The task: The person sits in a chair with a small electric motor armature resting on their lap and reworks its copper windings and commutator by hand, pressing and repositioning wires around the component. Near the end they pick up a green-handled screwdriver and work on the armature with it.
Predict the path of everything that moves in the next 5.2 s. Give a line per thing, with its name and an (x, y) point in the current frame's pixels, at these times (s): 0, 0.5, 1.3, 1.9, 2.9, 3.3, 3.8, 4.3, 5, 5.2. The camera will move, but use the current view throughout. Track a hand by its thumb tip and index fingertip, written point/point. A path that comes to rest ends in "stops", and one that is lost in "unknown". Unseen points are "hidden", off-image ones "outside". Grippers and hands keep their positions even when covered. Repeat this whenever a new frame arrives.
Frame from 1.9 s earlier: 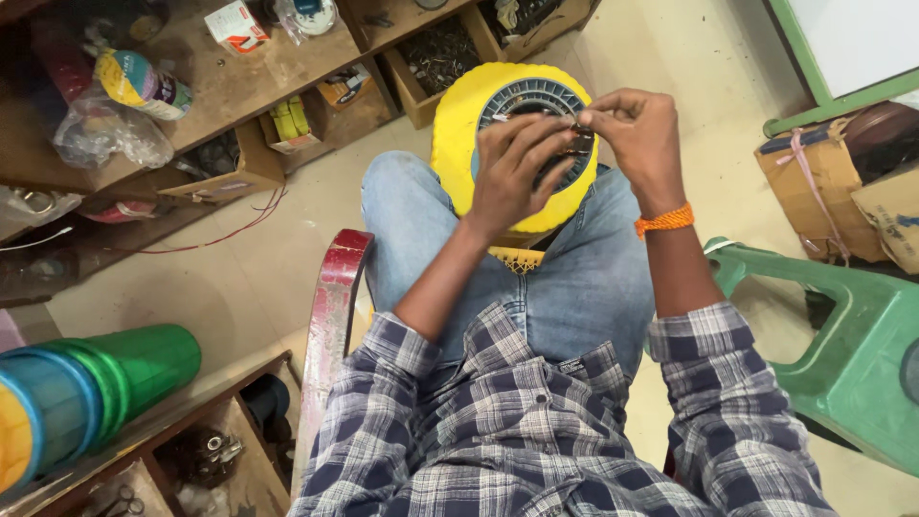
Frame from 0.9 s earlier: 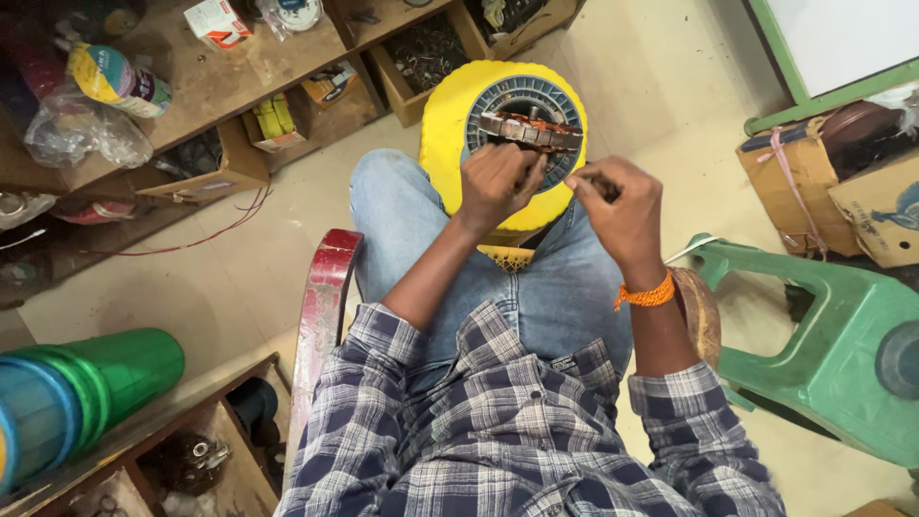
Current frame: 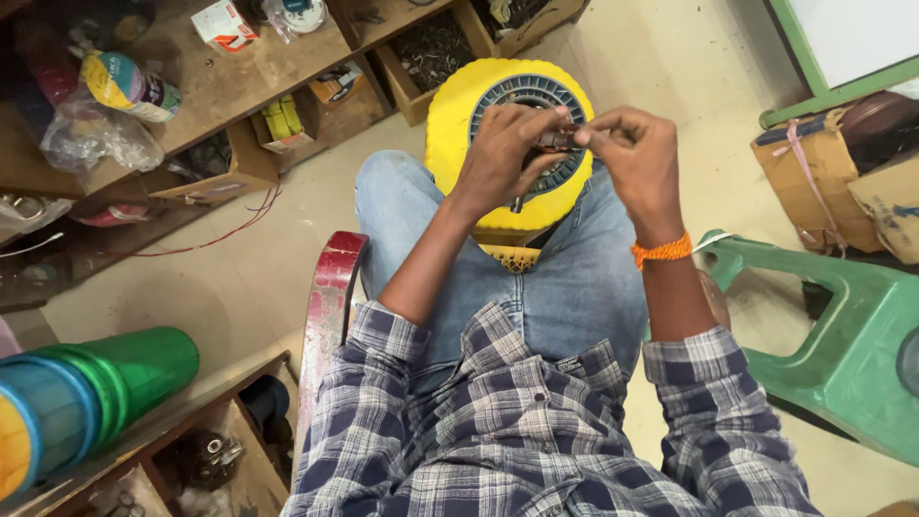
small thin dark winding tool: hidden hidden hidden hidden hidden hidden (590, 174) (608, 165) (593, 183) (589, 188)
left hand: (563, 161)/(563, 108) (551, 173)/(559, 164) (540, 152)/(534, 155) (558, 169)/(570, 147) (537, 147)/(528, 153) (561, 161)/(559, 99) (545, 171)/(563, 157) (545, 156)/(534, 160) (565, 166)/(568, 121) (568, 162)/(571, 112)
right hand: (580, 135)/(587, 138) (556, 187)/(565, 182) (575, 101)/(581, 100) (565, 169)/(574, 162) (562, 101)/(567, 101) (582, 141)/(587, 141) (566, 171)/(574, 166) (581, 163)/(587, 157) (584, 130)/(587, 129) (579, 157)/(587, 154)

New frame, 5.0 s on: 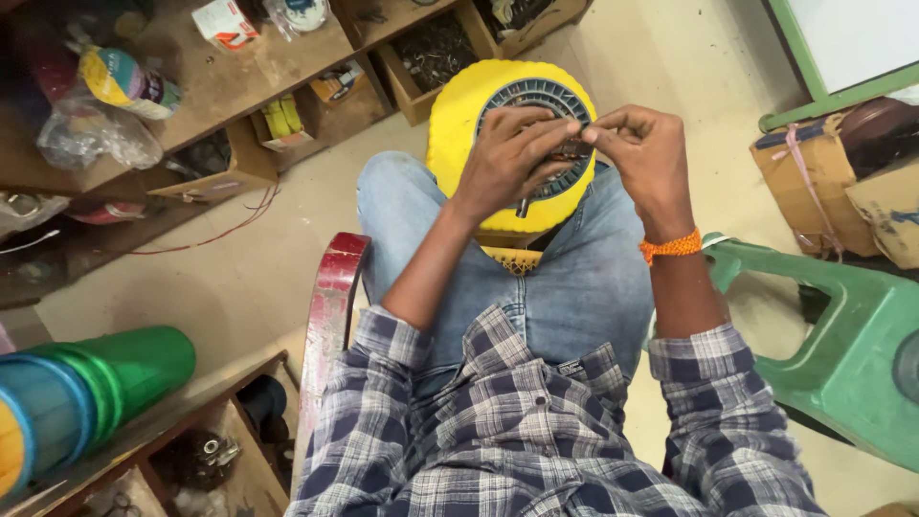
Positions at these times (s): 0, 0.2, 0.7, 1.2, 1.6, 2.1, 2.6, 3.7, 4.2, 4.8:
small thin dark winding tool: (595, 186) (591, 191) (581, 203) hidden hidden hidden (606, 190) hidden (602, 192) hidden
left hand: (567, 169)/(571, 124) (570, 165)/(575, 115) (548, 176)/(560, 165) (542, 155)/(536, 156) (546, 152)/(544, 156) (566, 170)/(567, 119) (555, 168)/(556, 163) (568, 169)/(568, 135) (558, 173)/(560, 160) (546, 153)/(541, 163)
right hand: (586, 132)/(590, 131) (581, 160)/(590, 157) (562, 195)/(570, 191) (556, 121)/(567, 115) (577, 110)/(579, 108) (574, 163)/(581, 163) (584, 184)/(590, 179) (574, 167)/(579, 166) (582, 186)/(587, 185) (563, 105)/(568, 102)

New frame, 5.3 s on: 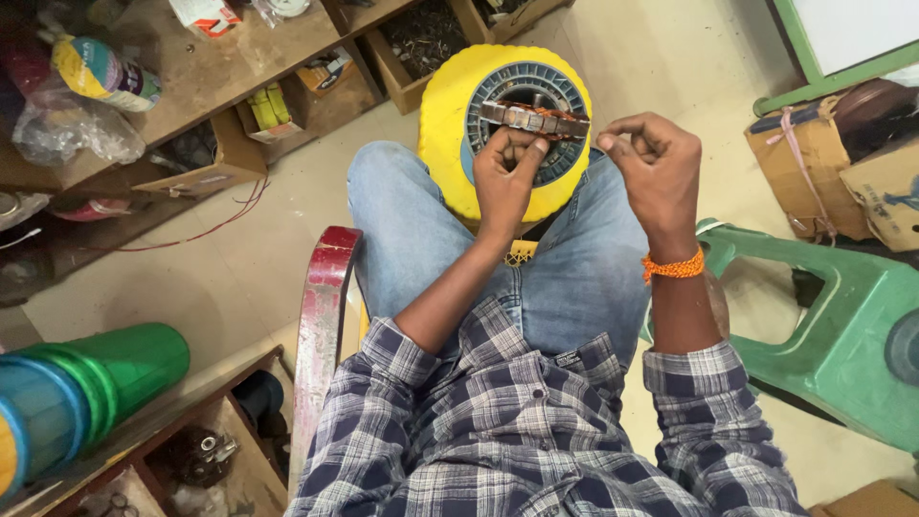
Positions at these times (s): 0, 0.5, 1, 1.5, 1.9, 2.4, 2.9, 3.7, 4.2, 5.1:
small thin dark winding tool: hidden hidden hidden hidden hidden (585, 167) (568, 181) (598, 159) hidden hidden
left hand: (541, 143)/(541, 146) (539, 138)/(537, 145) (538, 143)/(537, 148) (533, 141)/(531, 151) (542, 143)/(548, 120) (542, 163)/(564, 101) (534, 161)/(561, 109) (550, 154)/(541, 156) (539, 140)/(536, 149) (547, 155)/(560, 139)
right hand: (604, 141)/(608, 138) (602, 107)/(605, 106) (603, 119)/(606, 113) (607, 114)/(610, 111) (587, 70)/(594, 73) (576, 172)/(576, 164) (550, 178)/(551, 170) (578, 158)/(583, 149) (565, 95)/(567, 96) (563, 152)/(570, 146)

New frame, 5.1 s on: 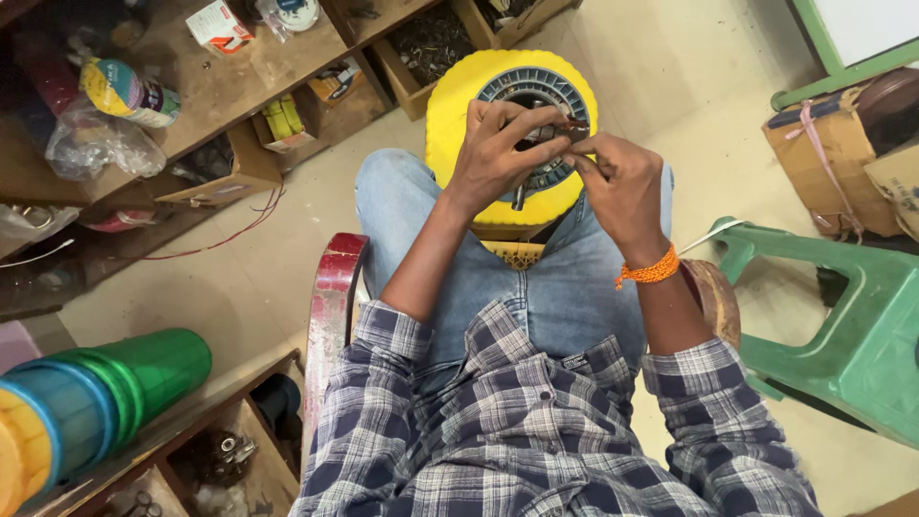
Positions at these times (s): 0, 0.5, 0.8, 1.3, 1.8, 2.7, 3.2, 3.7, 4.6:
left hand: (552, 158)/(564, 142) (553, 155)/(564, 137) (543, 167)/(559, 157) (540, 146)/(532, 152) (556, 160)/(547, 140) (552, 167)/(553, 159) (539, 144)/(534, 152) (560, 154)/(554, 136) (552, 158)/(557, 134)
right hand: (568, 155)/(575, 148) (563, 165)/(567, 159) (552, 179)/(559, 173) (556, 118)/(563, 116) (577, 110)/(579, 105) (568, 182)/(577, 176) (558, 98)/(566, 95) (594, 123)/(599, 120) (561, 164)/(566, 157)

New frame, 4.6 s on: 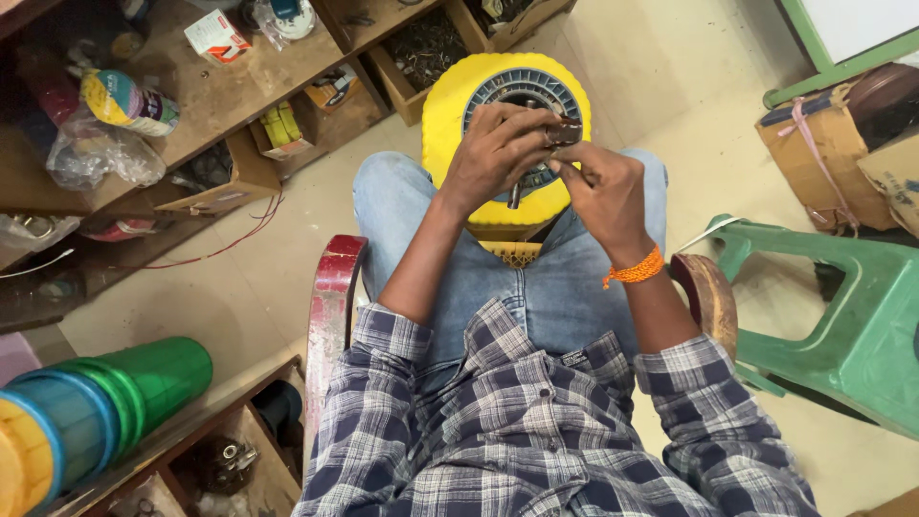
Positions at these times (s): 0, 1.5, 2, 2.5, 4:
left hand: (547, 158)/(552, 134) (539, 147)/(538, 151) (540, 150)/(535, 155) (549, 170)/(549, 156) (555, 163)/(549, 98)
right hand: (556, 164)/(561, 157) (580, 125)/(585, 123) (562, 159)/(570, 155) (563, 186)/(566, 178) (595, 162)/(596, 154)

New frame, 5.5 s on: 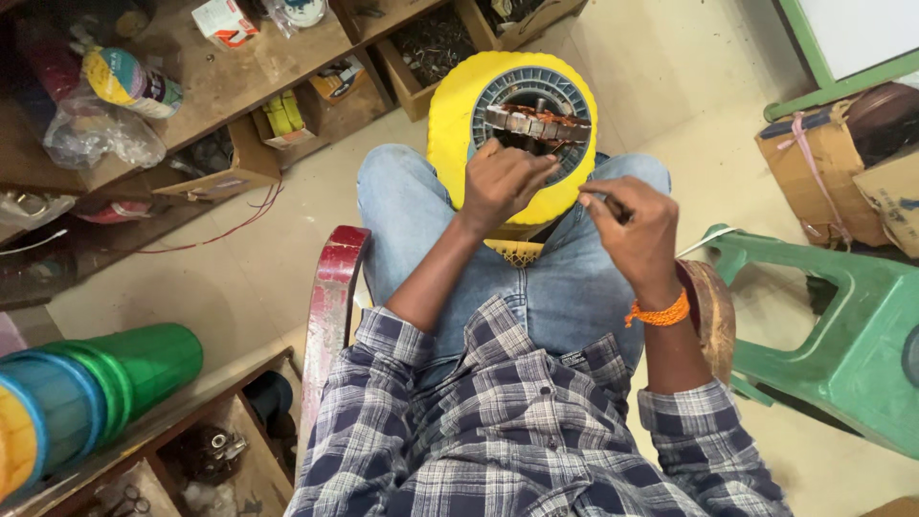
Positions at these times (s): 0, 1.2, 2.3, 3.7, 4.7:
left hand: (555, 170)/(551, 161) (544, 155)/(534, 141) (553, 163)/(558, 113) (533, 155)/(526, 155) (554, 155)/(544, 93)
right hand: (585, 197)/(588, 185) (575, 104)/(581, 98) (569, 157)/(575, 151) (574, 189)/(576, 181) (580, 122)/(583, 116)

